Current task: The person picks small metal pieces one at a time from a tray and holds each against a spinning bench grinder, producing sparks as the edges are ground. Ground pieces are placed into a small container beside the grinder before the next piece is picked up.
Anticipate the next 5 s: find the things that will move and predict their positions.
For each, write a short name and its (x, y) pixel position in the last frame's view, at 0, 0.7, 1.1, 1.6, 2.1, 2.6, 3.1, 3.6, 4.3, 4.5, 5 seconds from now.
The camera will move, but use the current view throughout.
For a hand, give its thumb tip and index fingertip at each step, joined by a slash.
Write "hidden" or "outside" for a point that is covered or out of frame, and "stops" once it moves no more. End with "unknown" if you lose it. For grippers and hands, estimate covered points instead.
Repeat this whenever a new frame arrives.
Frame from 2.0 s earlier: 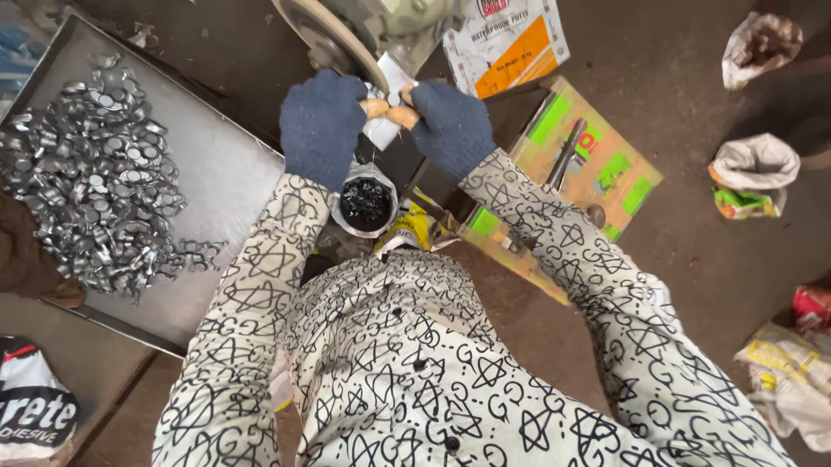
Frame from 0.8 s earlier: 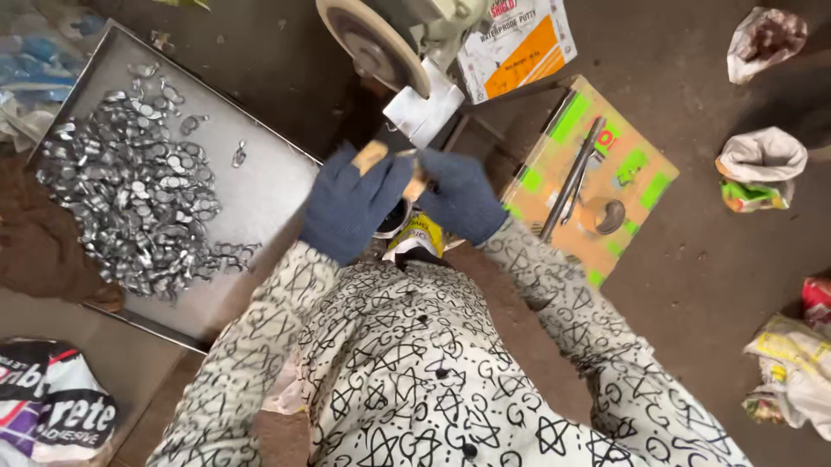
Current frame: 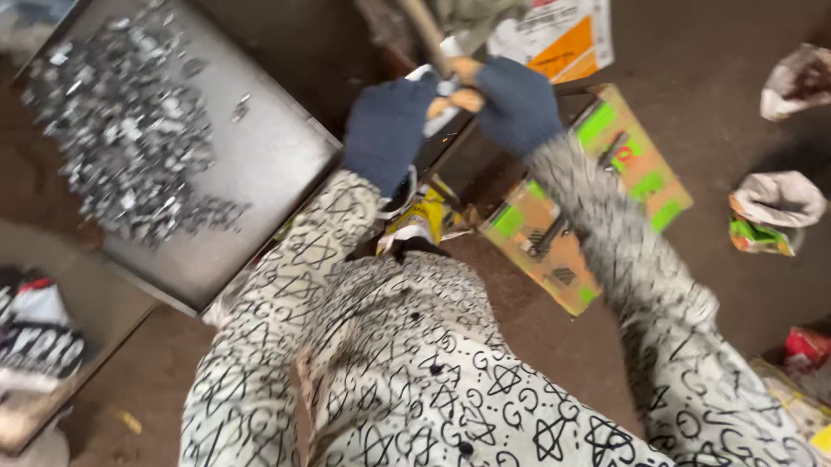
small shiny metal piece: (240, 109) (421, 126) (450, 86) hidden hidden hidden hidden hidden hidden hidden hidden
small shiny metal piece: (192, 67) (192, 67) (192, 67) (192, 67) (396, 159) (454, 83) hidden hidden hidden hidden hidden
left hand: (442, 121)/(442, 101) (410, 130)/(402, 104) (428, 97)/(416, 78) (394, 129)/(381, 106) (384, 139)/(385, 120) (433, 92)/(416, 79) (443, 139)/(437, 117) (194, 13)/outside (434, 104)/(425, 77) (438, 99)/(418, 85) (429, 127)/(437, 87)
right hand: (460, 94)/(465, 70) (419, 145)/(432, 124) (446, 104)/(461, 83) (470, 154)/(446, 166) (395, 182)/(406, 154) (448, 104)/(469, 83) (484, 111)/(479, 96) (429, 170)/(428, 172) (448, 111)/(465, 93) (453, 110)/(469, 85) (463, 96)/(463, 69)

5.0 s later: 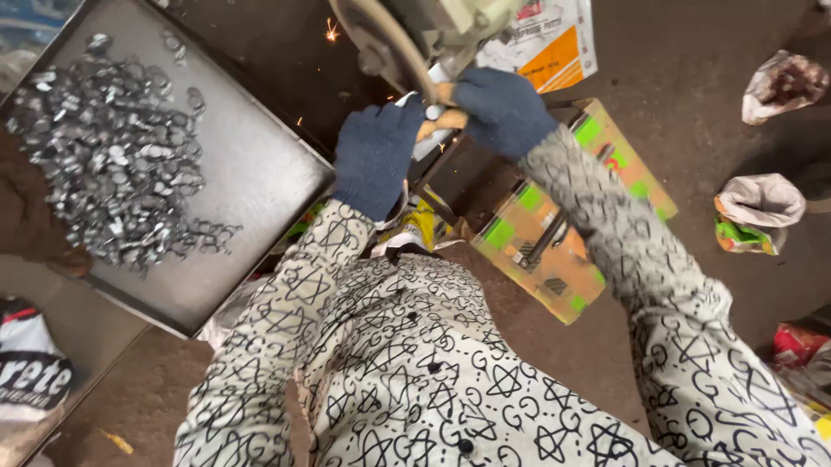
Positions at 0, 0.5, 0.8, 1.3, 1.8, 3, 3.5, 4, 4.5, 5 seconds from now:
small shiny metal piece: (196, 100) (332, 138) (417, 162) (430, 118) (431, 113) hidden hidden hidden hidden hidden
small shiny metal piece: (173, 45) (173, 45) (173, 45) (173, 45) (173, 45) (438, 138) (426, 112) (429, 109) hidden hidden
left hand: (413, 150)/(419, 112) (231, 106)/(216, 81) (395, 167)/(402, 141) (408, 138)/(402, 108) (412, 131)/(409, 100) (412, 162)/(425, 135) (411, 123)/(406, 97) (409, 125)/(411, 96) (293, 134)/(276, 112) (322, 152)/(313, 142)
right hand: (444, 121)/(443, 96) (374, 223)/(363, 218) (427, 174)/(435, 155) (425, 139)/(440, 118) (440, 129)/(441, 99) (435, 167)/(441, 140) (428, 134)/(445, 113) (440, 123)/(442, 97) (425, 198)/(410, 207) (359, 216)/(365, 186)

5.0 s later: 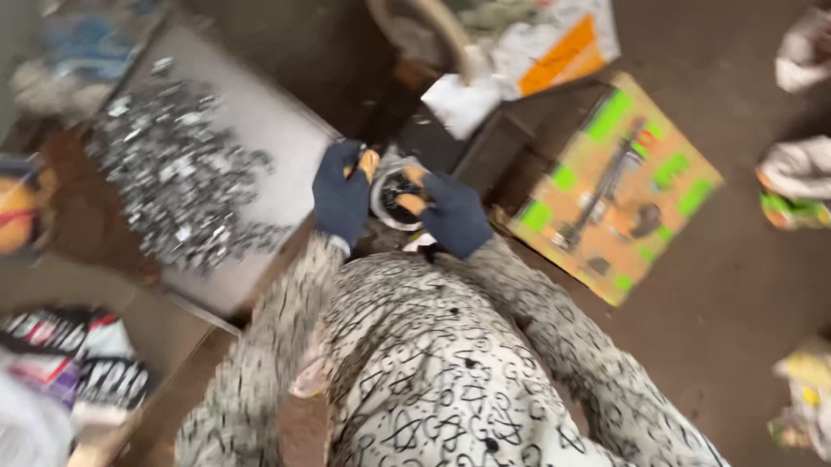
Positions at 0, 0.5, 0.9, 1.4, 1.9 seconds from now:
small shiny metal piece: (367, 156) (467, 97) (463, 95) hidden hidden
left hand: (369, 145)/(360, 137) (449, 106)/(445, 87) (441, 111)/(433, 85) (439, 172)/(431, 131) (363, 173)/(358, 154)
right hand: (407, 204)/(411, 175) (474, 116)/(482, 93) (470, 113)/(477, 92) (500, 148)/(477, 165) (398, 202)/(405, 174)

